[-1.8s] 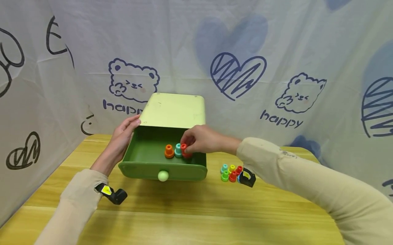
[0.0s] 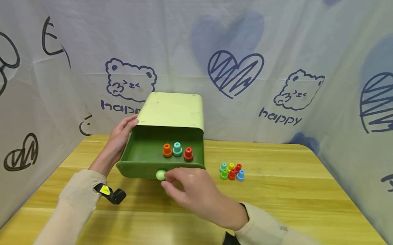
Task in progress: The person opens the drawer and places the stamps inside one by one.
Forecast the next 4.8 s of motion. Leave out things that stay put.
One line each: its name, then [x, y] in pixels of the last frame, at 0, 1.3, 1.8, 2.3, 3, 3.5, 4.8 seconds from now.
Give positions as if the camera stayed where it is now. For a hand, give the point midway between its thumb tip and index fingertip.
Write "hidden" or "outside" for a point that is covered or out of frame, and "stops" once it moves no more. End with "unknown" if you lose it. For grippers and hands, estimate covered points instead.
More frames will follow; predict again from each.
green drawer with round knob: [163, 157] [165, 147] [166, 139] [167, 133] stops
green drawer with round knob: hidden [157, 162] [157, 162] [157, 162] [157, 162] [169, 152] [167, 164]
right hand: [164, 179] [163, 164] [165, 150] [166, 142] [169, 151] [170, 161] [166, 176]

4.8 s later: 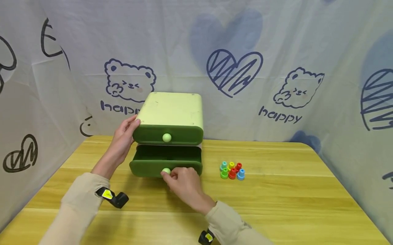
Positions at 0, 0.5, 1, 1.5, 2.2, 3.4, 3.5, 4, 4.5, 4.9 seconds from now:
blue stamp: [241, 174] [241, 174] [241, 174] [241, 174] hidden [241, 175] [241, 175] [241, 174] [241, 169] [234, 164]
right hand: [166, 176] [164, 182] [165, 186] [166, 187] [213, 159] [237, 168] [237, 169] [237, 171] [237, 165] [230, 159]

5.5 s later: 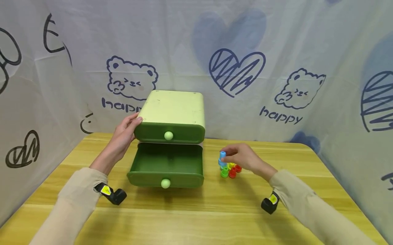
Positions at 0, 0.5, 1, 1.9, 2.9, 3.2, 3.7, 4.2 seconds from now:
blue stamp: [222, 159] [209, 154] [190, 157] [177, 160] [177, 164] stops
right hand: [218, 155] [205, 151] [188, 153] [176, 156] [177, 155] [185, 151] [214, 140] [227, 161]

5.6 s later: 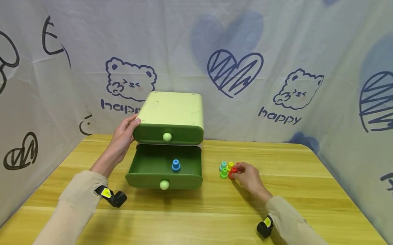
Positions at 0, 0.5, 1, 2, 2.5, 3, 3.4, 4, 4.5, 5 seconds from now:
red stamp: [233, 173] [227, 172] [220, 168] [206, 156] [195, 158] [187, 162] [183, 163] [182, 164] [185, 167] [185, 166]
right hand: [230, 170] [225, 169] [218, 164] [204, 153] [194, 155] [185, 159] [181, 161] [180, 161] [182, 158] [197, 152]

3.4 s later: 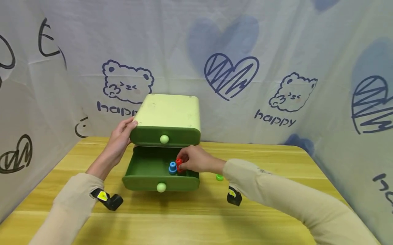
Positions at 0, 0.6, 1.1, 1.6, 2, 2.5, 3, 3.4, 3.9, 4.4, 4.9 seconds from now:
right hand: [178, 163] [177, 163] [179, 160] [194, 154] [210, 152] [223, 160] [220, 168] [218, 169] stops

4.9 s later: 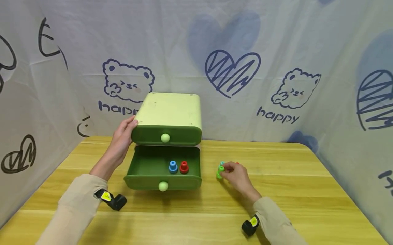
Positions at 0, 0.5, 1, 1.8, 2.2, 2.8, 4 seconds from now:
green stamp: [220, 173] [216, 168] [213, 161] [204, 155] [197, 156] [187, 162] [185, 171]
right hand: [218, 168] [215, 164] [212, 158] [203, 152] [196, 153] [186, 157] [184, 164]

